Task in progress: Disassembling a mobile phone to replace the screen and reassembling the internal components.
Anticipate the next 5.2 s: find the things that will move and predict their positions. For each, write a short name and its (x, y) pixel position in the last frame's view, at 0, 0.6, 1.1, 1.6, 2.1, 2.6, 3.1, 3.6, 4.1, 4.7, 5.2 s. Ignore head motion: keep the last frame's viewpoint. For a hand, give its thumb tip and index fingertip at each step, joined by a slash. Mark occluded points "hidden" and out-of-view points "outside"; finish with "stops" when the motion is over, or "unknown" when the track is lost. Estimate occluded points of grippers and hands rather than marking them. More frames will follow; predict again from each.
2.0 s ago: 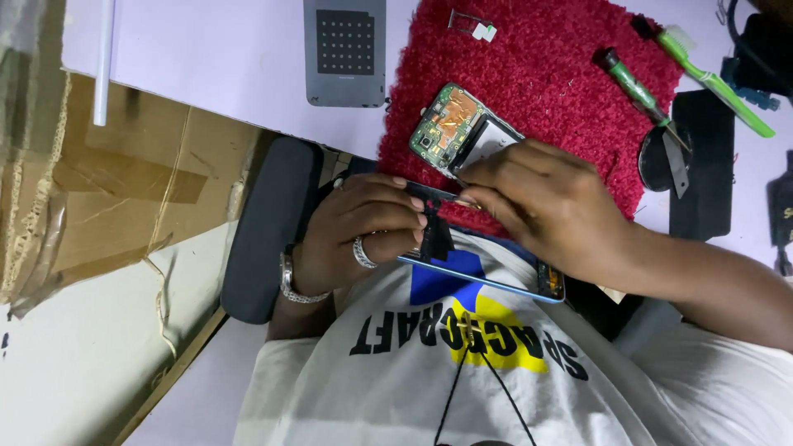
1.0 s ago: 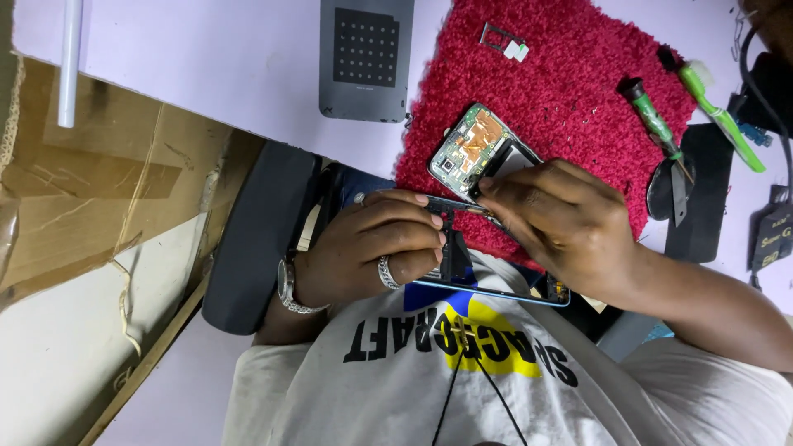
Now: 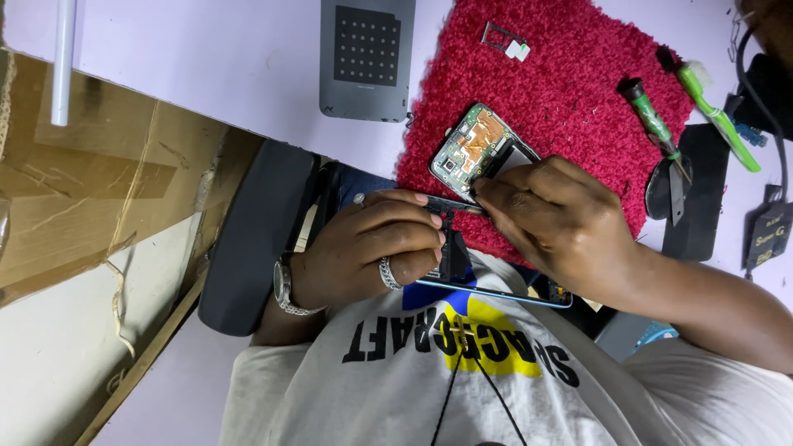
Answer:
blue phone housing frame: (483, 253) (487, 253) (486, 252) (484, 248) (487, 254) (492, 253) (491, 253) (509, 237) (541, 207) (524, 204) (522, 199)
left hand: (443, 251)/(442, 253) (442, 254)/(448, 251) (442, 254)/(444, 248) (437, 253)/(439, 243) (436, 249)/(443, 248) (440, 246)/(445, 251) (435, 236)/(437, 245) (468, 238)/(429, 149) (510, 183)/(484, 96) (501, 170)/(500, 108) (492, 172)/(495, 142)
right hand: (481, 200)/(477, 189) (484, 205)/(479, 191) (482, 198)/(474, 184) (487, 198)/(474, 189) (487, 201)/(482, 195) (512, 174)/(507, 166) (520, 176)/(508, 158) (545, 322)/(594, 252) (608, 223)/(602, 195) (582, 206)/(577, 183) (508, 289)/(570, 225)

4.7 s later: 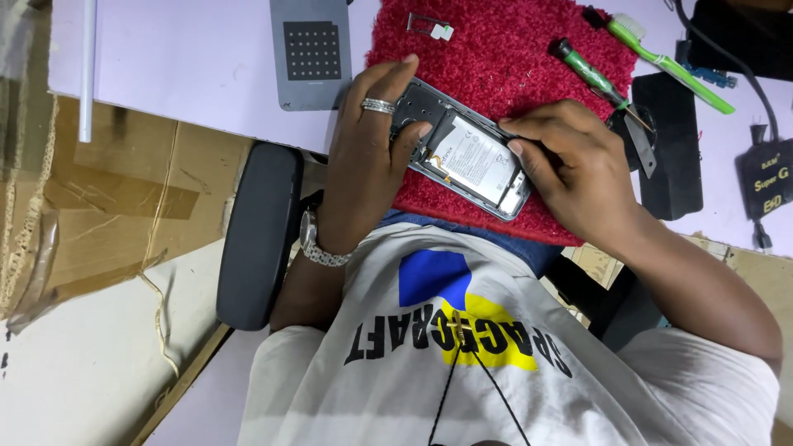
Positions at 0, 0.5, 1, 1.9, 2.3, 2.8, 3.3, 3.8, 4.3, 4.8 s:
blue phone housing frame: (456, 149) (457, 146) (460, 138) (499, 129) (480, 139) (483, 140) (487, 150) (495, 159) (495, 172) (570, 196)
phone screen assembly with circuit board and battery: (463, 154) (463, 154) (456, 137) (470, 124) (454, 130) (460, 131) (458, 137) (461, 148) (460, 167) (497, 174)
left hand: (424, 117)/(410, 60) (429, 128)/(425, 99) (445, 189)/(433, 101) (463, 163)/(475, 87) (452, 160)/(422, 94) (450, 174)/(440, 102) (453, 161)/(461, 104) (455, 160)/(465, 118) (482, 173)/(471, 128) (546, 218)/(554, 186)
right hand: (513, 144)/(505, 123) (464, 240)/(496, 158) (495, 201)/(489, 157) (529, 203)/(532, 179) (499, 223)/(514, 176) (495, 227)/(505, 184) (493, 237)/(496, 198) (496, 236)/(502, 222) (492, 227)/(496, 215) (580, 222)/(648, 171)

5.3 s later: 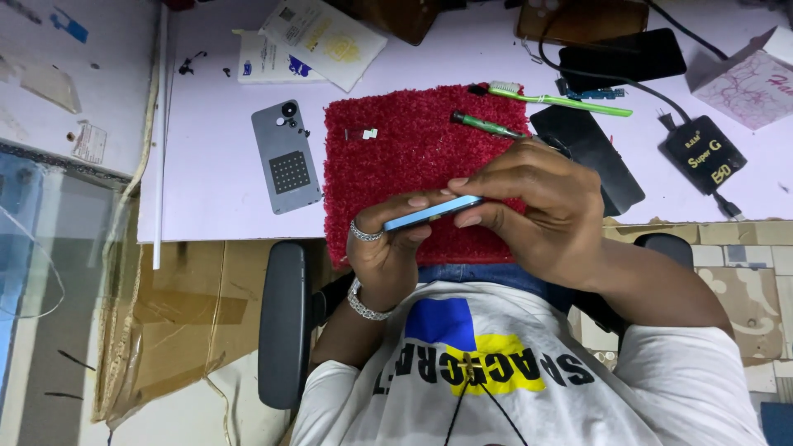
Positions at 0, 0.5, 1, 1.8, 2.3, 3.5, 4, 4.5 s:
blue phone housing frame: (432, 212) (449, 184) (444, 187) (436, 166) (434, 164) (434, 160) (439, 159) (447, 143)
phone screen assembly with circuit board and battery: (435, 218) (449, 193) hidden hidden (436, 172) (439, 167) (439, 168) (447, 157)
left hand: (425, 228)/(422, 207) (437, 220)/(407, 167) (419, 189)/(426, 174) (428, 188)/(384, 146) (375, 197)/(357, 181) (409, 180)/(393, 154) (363, 181)/(357, 168) (369, 189)/(337, 137)
right hand: (453, 218)/(456, 184) (472, 188)/(481, 164) (449, 200)/(450, 160) (473, 167)/(478, 151) (480, 159)/(485, 136) (469, 158)/(477, 144) (486, 154)/(495, 139) (509, 137)/(516, 113)

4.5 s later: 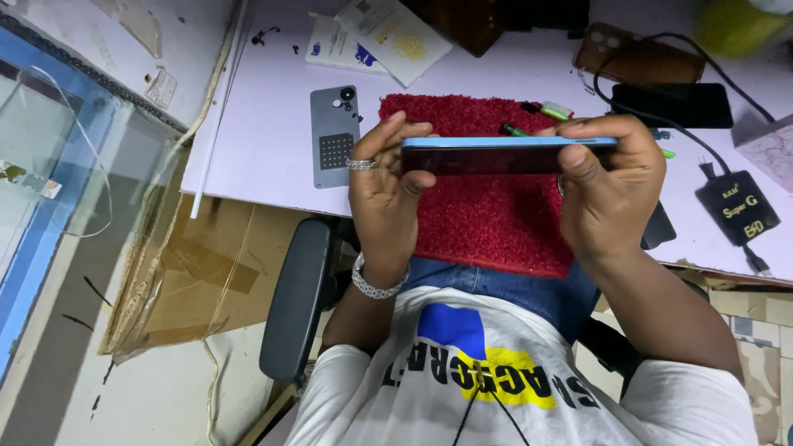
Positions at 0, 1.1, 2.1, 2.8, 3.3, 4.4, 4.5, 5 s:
blue phone housing frame: (508, 146) (469, 176) (465, 170) (454, 152) (462, 158) (436, 146) (430, 149) (438, 148)
phone screen assembly with circuit board and battery: (506, 160) hidden hidden (454, 159) hidden (436, 161) stops
left hand: (428, 175)/(405, 124) (456, 177)/(467, 168) (457, 180)/(447, 179) (419, 158)/(415, 152) (449, 175)/(436, 145) (407, 164)/(395, 142) (409, 168)/(395, 151) (391, 142)/(395, 125)
right hand: (568, 151)/(575, 132) (481, 187)/(476, 173) (475, 173)/(465, 162) (484, 158)/(481, 148) (483, 162)/(482, 151) (485, 165)/(487, 149) (477, 170)/(478, 153) (465, 186)/(472, 148)

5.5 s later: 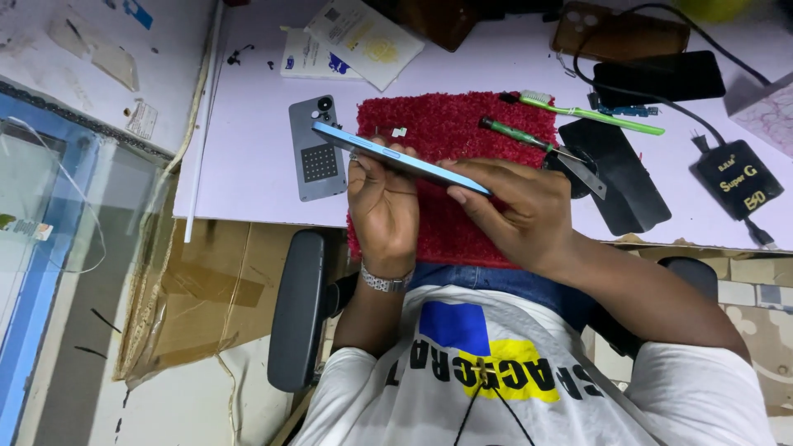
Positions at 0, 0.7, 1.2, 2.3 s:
left hand: (361, 160)/(367, 155) (354, 156)/(344, 132) (354, 151)/(350, 130) (367, 152)/(362, 130)
right hand: (452, 190)/(443, 166) (430, 188)/(419, 157) (433, 193)/(423, 155) (436, 189)/(430, 148)

